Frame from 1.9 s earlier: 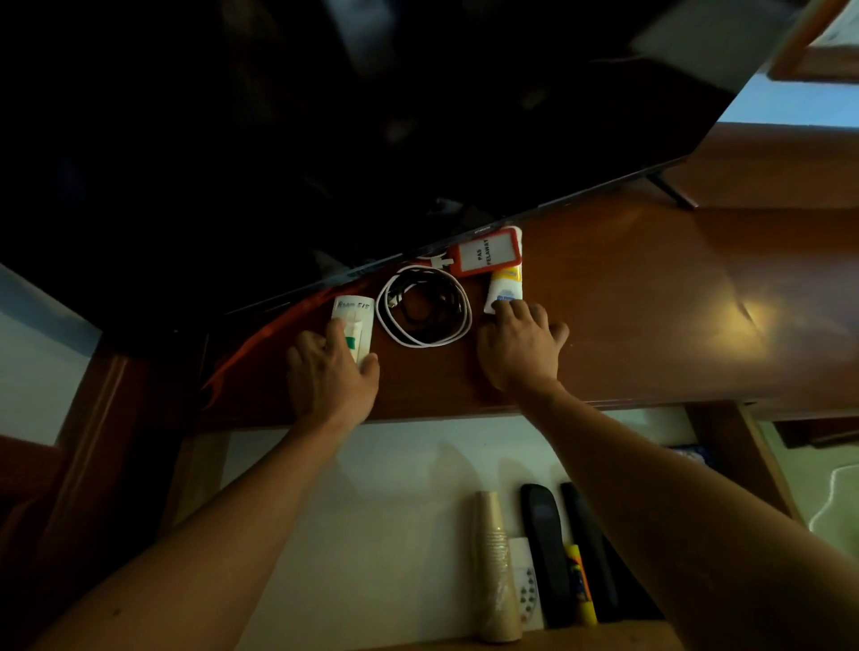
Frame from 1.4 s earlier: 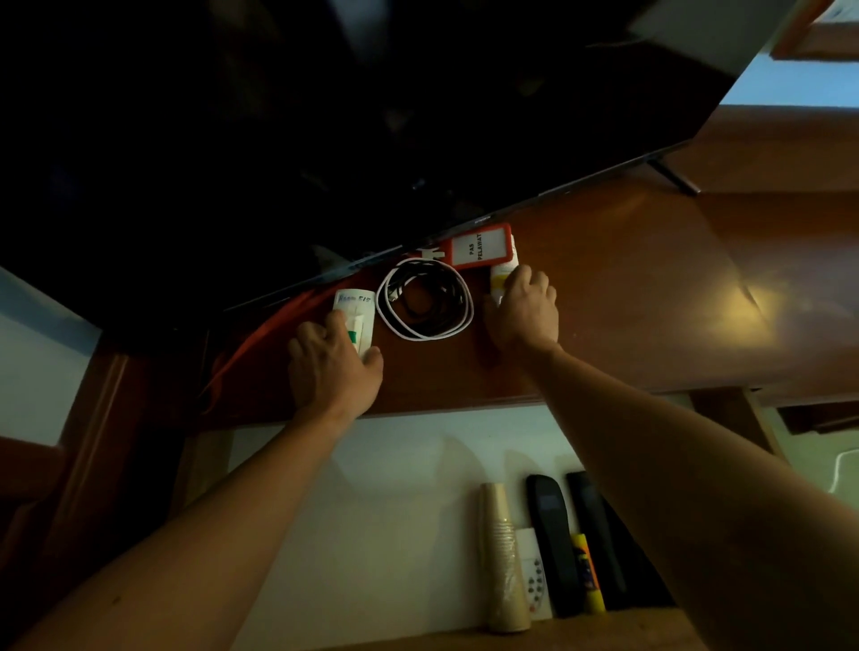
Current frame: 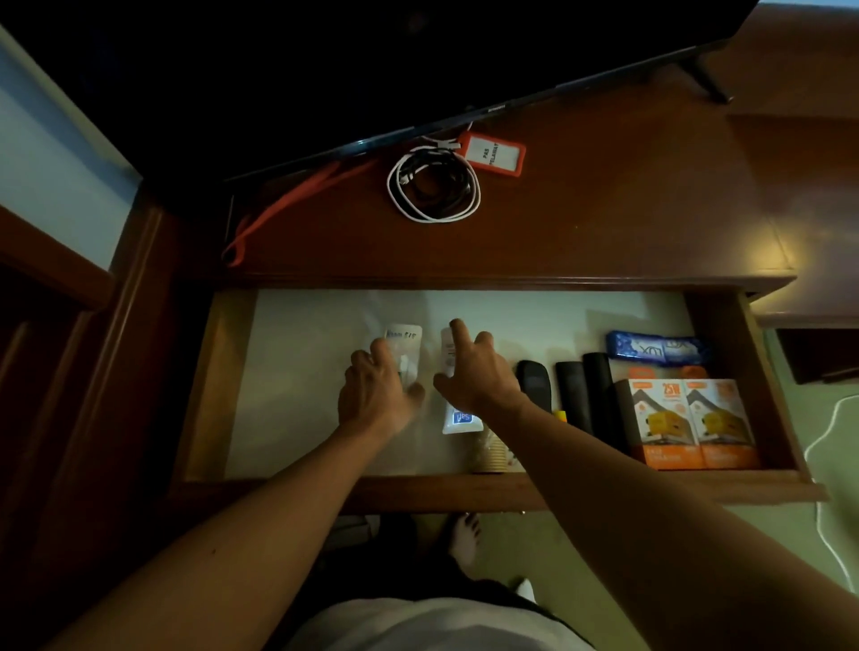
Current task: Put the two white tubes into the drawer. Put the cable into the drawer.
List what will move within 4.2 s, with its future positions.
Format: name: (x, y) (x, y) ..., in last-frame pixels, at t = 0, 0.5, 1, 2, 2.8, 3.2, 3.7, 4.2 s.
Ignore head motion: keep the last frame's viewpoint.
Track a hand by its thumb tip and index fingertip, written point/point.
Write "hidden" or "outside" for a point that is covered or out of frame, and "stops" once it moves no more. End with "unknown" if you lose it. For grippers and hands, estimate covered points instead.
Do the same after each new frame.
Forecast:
white tube pack with green band: (404, 365) (401, 396) (402, 412) (420, 427) stops
white tube with yellow and blue label: (456, 389) (447, 412) (450, 422) (453, 432) (453, 423) stops
left hand: (420, 387)/(383, 350) (420, 408)/(385, 353) (417, 392)/(404, 355) (428, 412)/(414, 373) (401, 261)/(390, 221) (408, 240)/(377, 200) stops
right hand: (437, 375)/(454, 322) (427, 395)/(442, 351) (432, 380)/(446, 361) (440, 389)/(447, 369) (440, 258)/(444, 249) (456, 180)/(475, 176) (440, 174)/(480, 163) (453, 180)/(467, 170)

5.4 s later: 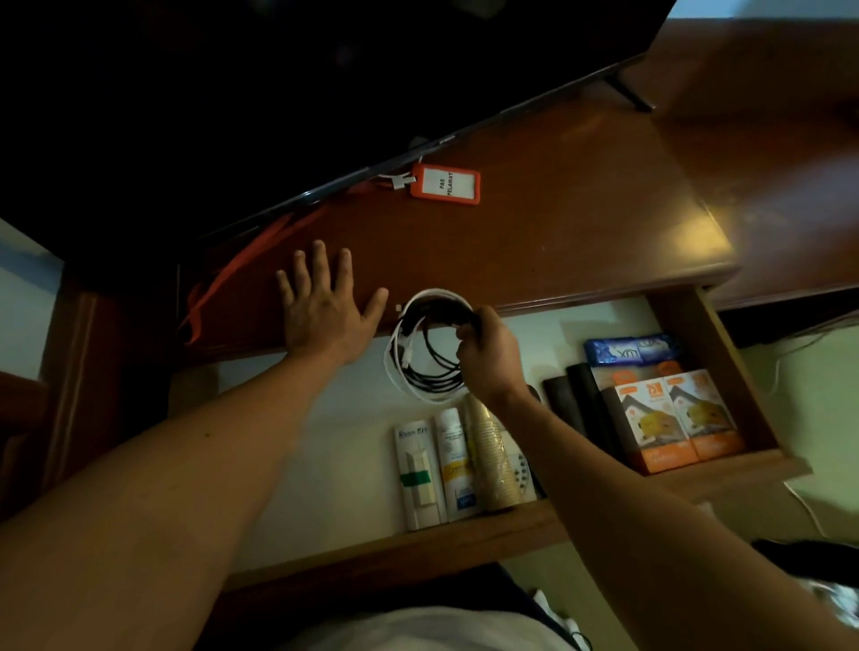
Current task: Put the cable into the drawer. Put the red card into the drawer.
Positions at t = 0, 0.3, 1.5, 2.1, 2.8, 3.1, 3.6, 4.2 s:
coiled black and white cable: (431, 345) (419, 378) (405, 374) (411, 373) (420, 376) stops
red card holder with lanyard: (446, 184) (446, 184) (446, 184) (446, 184) (446, 184) (446, 184) (437, 183) (486, 234)
left hand: (381, 289)/(340, 250) (381, 288)/(340, 249) (381, 289)/(341, 250) (381, 289)/(341, 249) (383, 287)/(340, 248) (417, 255)/(383, 215) (425, 255)/(393, 215) (427, 283)/(410, 248)
right hand: (473, 331)/(461, 324) (462, 370)/(447, 360) (391, 356)/(413, 330) (375, 386)/(396, 333) (432, 353)/(440, 353) (448, 257)/(454, 247) (448, 202)/(453, 165) (507, 244)/(507, 237)

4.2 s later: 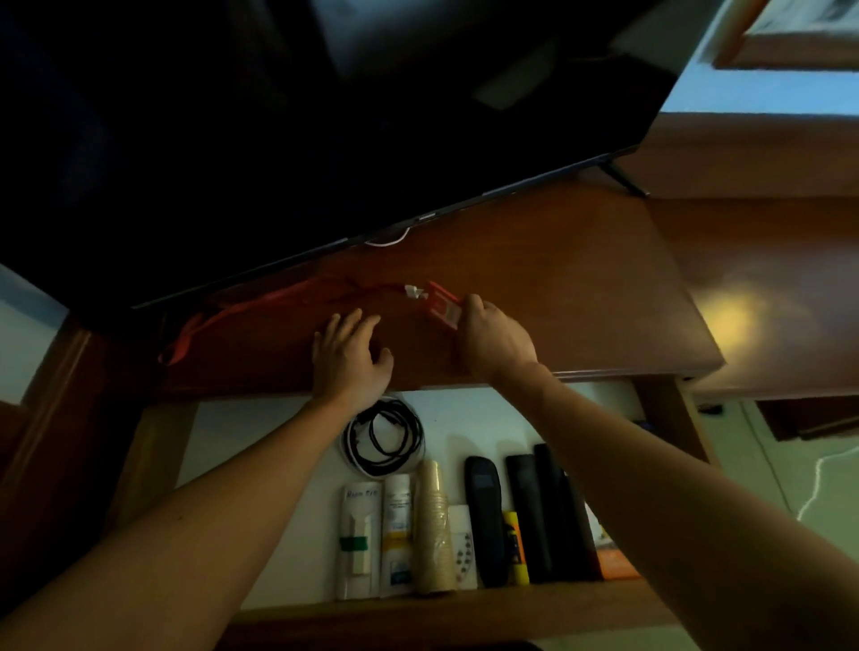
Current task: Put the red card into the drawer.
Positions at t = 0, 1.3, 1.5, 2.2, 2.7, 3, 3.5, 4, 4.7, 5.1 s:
red card holder with lanyard: (447, 307) (478, 380) (477, 357) (493, 391) (489, 323) (498, 339) (485, 370) (490, 369) (494, 398) (496, 411)
left hand: (387, 348)/(376, 314) (441, 322)/(445, 323) (432, 329)/(442, 327) (480, 345)/(485, 345) (463, 363)/(471, 364) (484, 371)/(483, 377) (476, 371)/(469, 347) (476, 377)/(473, 364) (459, 404)/(478, 386) (448, 382)/(435, 323)
right hand: (462, 319)/(465, 312) (496, 358)/(475, 343) (499, 352)/(476, 339) (510, 366)/(497, 352) (516, 315)/(523, 303) (517, 327)/(526, 307) (497, 353)/(489, 334) (513, 330)/(477, 377) (495, 375)/(492, 368) (510, 391)/(508, 386)

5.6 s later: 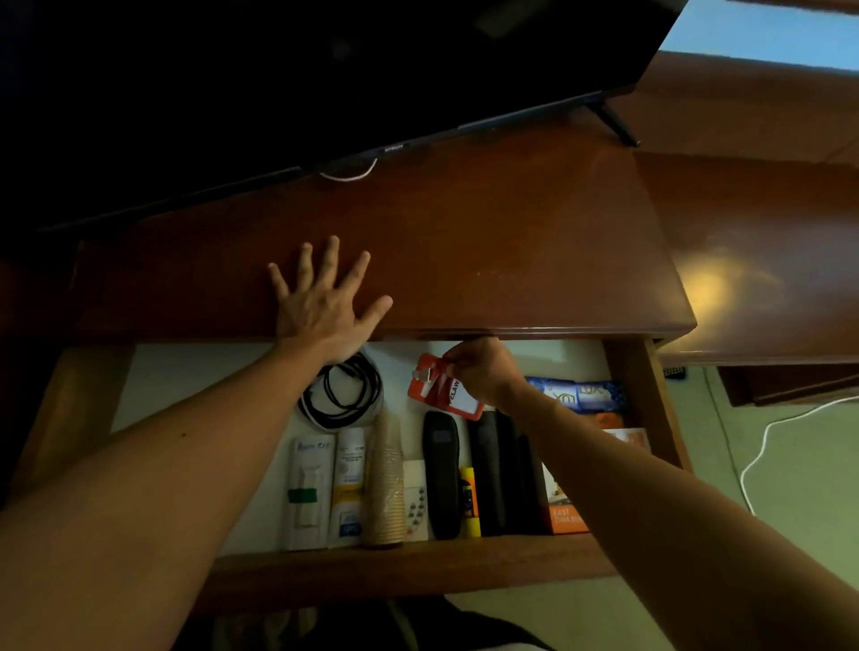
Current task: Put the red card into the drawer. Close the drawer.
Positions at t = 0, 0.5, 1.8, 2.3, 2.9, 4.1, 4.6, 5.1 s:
wooden drawer with white bottom: (369, 450) (369, 450) (369, 450) (369, 450) (369, 450) (373, 467) (373, 459) (376, 416)
left hand: (387, 296)/(361, 250) (387, 297)/(362, 249) (386, 297)/(361, 250) (388, 301)/(362, 253) (380, 331)/(360, 289) (352, 615)/(318, 512) (352, 597)/(301, 481) (357, 510)/(306, 415)
right hand: (455, 365)/(445, 357) (444, 363)/(433, 358) (438, 379)/(439, 370) (441, 380)/(444, 367) (464, 389)/(464, 365) (478, 603)/(502, 520) (476, 572)/(504, 495) (469, 499)/(500, 431)

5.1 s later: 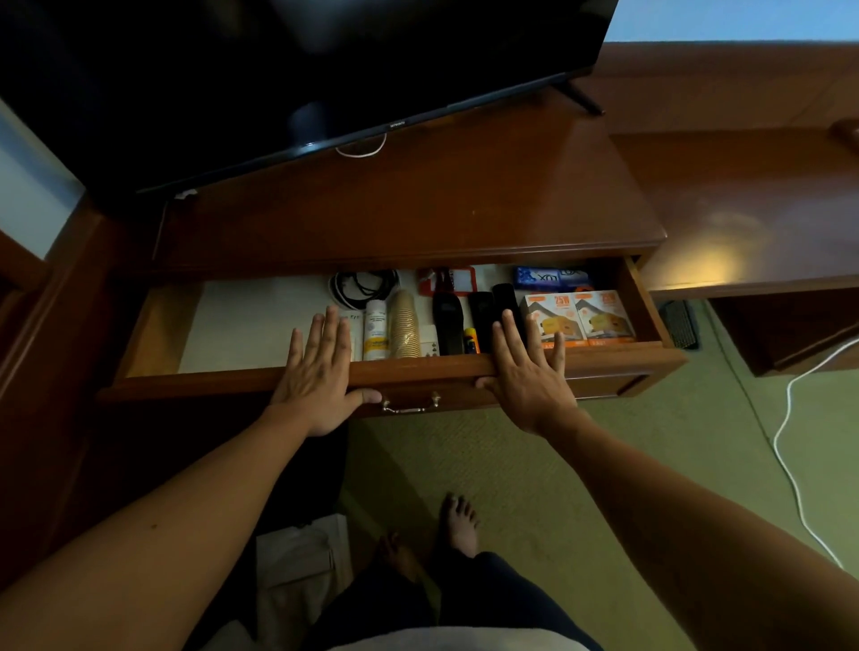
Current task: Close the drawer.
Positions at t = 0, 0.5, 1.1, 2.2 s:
wooden drawer with white bottom: (396, 326) (394, 297) (399, 287) (405, 279)
left hand: (384, 391)/(339, 316) (383, 323)/(344, 251) (383, 289)/(352, 204) (380, 267)/(361, 202)
right hand: (478, 376)/(500, 324) (464, 308)/(486, 254) (457, 282)/(477, 207) (463, 260)/(469, 203)

